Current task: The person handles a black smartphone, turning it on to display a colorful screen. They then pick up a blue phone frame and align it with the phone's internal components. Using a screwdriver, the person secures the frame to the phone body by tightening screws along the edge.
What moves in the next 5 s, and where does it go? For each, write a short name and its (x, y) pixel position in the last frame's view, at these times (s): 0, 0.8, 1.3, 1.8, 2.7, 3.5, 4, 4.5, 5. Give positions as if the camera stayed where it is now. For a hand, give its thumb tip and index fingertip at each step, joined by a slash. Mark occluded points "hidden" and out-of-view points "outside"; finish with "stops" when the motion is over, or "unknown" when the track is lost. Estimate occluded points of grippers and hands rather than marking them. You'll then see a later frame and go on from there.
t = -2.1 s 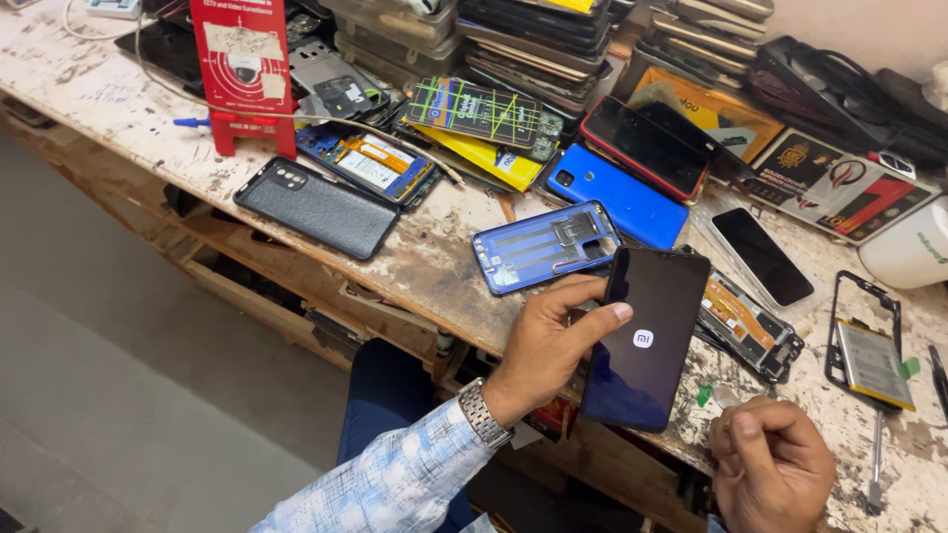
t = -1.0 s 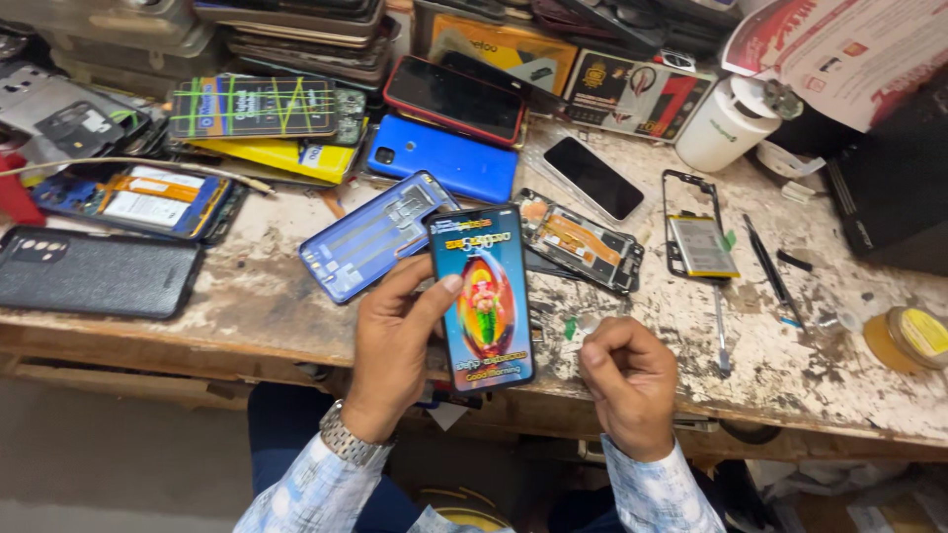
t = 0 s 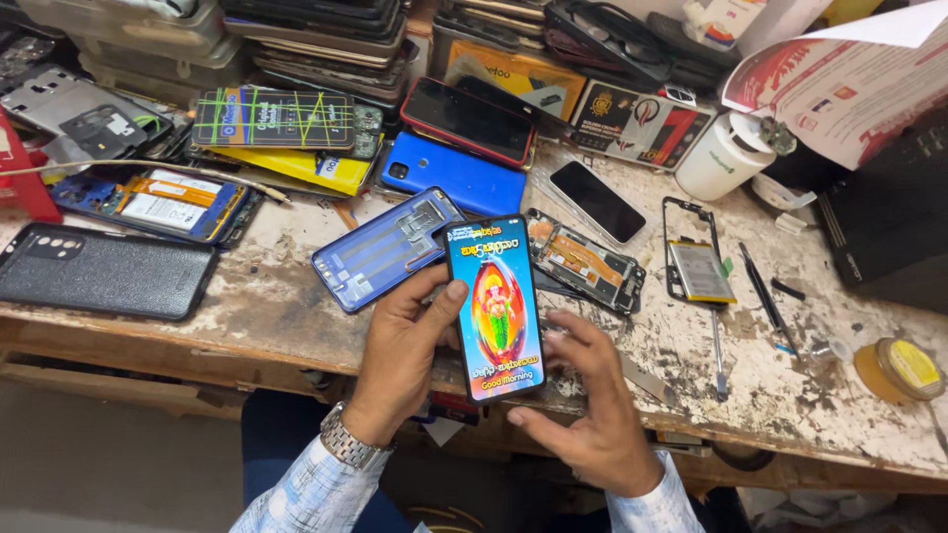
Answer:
left hand: (459, 287)/(473, 267) (450, 282)/(480, 260) (445, 274)/(477, 262) (454, 277)/(483, 262) stops
right hand: (515, 414)/(553, 336) (506, 400)/(545, 294) (490, 414)/(519, 332) (489, 405)/(515, 325) (478, 428)/(497, 340) (489, 415)/(513, 325) (498, 455)/(514, 368) (479, 443)/(500, 357) (462, 428)/(482, 328)

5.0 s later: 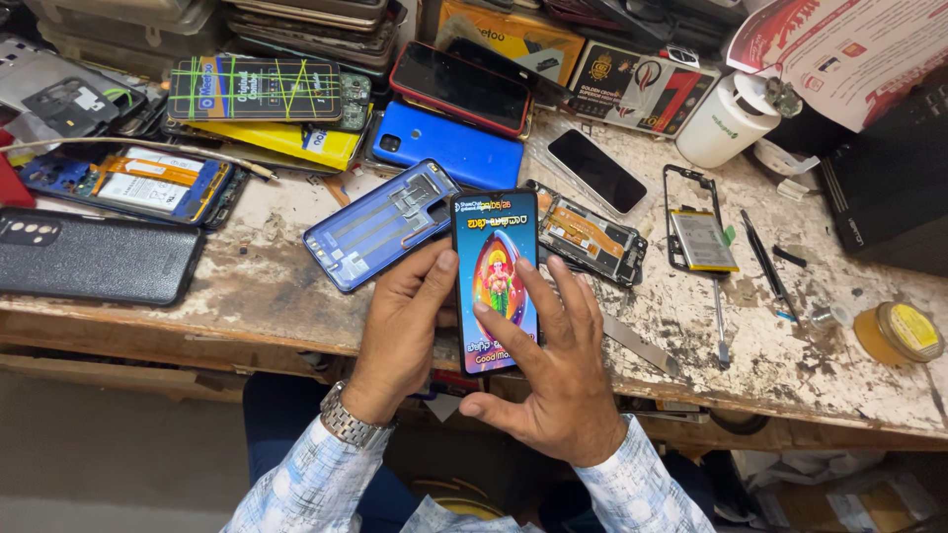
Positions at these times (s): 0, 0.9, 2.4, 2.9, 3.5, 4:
right hand: (460, 409)/(478, 306) (509, 398)/(534, 330) (464, 400)/(484, 306) (525, 400)/(547, 325) (461, 426)/(481, 334) (527, 403)/(553, 320)

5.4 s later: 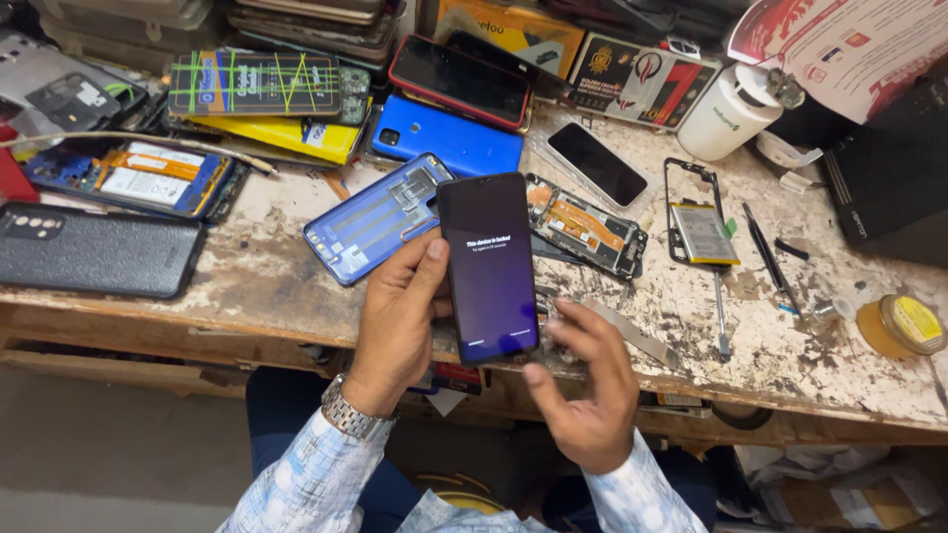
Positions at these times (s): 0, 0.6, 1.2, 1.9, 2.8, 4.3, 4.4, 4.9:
black smartphone: (489, 269) (480, 269) (315, 291) (360, 379) (410, 394) (350, 272) (347, 271) (340, 266)
blue phone back frame: (379, 219) (379, 219) (379, 219) (379, 219) (379, 219) (394, 196) (395, 193) (528, 168)
left hand: (436, 243)/(469, 230) (433, 248)/(457, 216) (250, 273)/(331, 218) (323, 357)/(368, 333) (396, 376)/(423, 355) (341, 263)/(355, 227) (338, 263)/(353, 226) (334, 259)/(345, 226)
right hand: (527, 364)/(552, 321) (513, 363)/(522, 299) (422, 390)/(421, 348) (410, 329)/(403, 282) (442, 349)/(436, 304) (452, 202)/(447, 188) (461, 194)/(457, 180) (597, 193)/(597, 180)

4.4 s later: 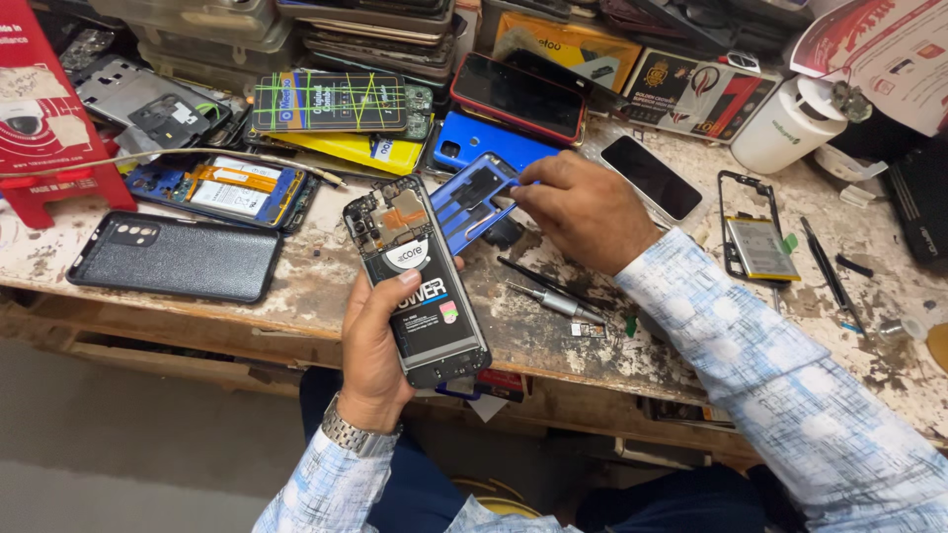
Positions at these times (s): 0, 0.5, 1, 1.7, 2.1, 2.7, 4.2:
black smartphone: (416, 283) (410, 277) (392, 277) (459, 298) (463, 295) (463, 296) (480, 339)
blue phone back frame: (464, 207) (598, 187) (600, 200) (563, 222) (560, 215) (564, 211) (478, 304)
left hand: (409, 274)/(423, 238) (406, 270)/(415, 238) (393, 268)/(393, 238) (465, 291)/(475, 269) (475, 292)/(482, 268) (470, 289)/(478, 267) (425, 306)/(509, 272)
right hand: (525, 210)/(523, 197) (664, 215)/(665, 201) (663, 240)/(666, 224) (629, 254)/(623, 226) (593, 241)/(600, 227) (626, 246)/(647, 188) (518, 371)/(514, 307)

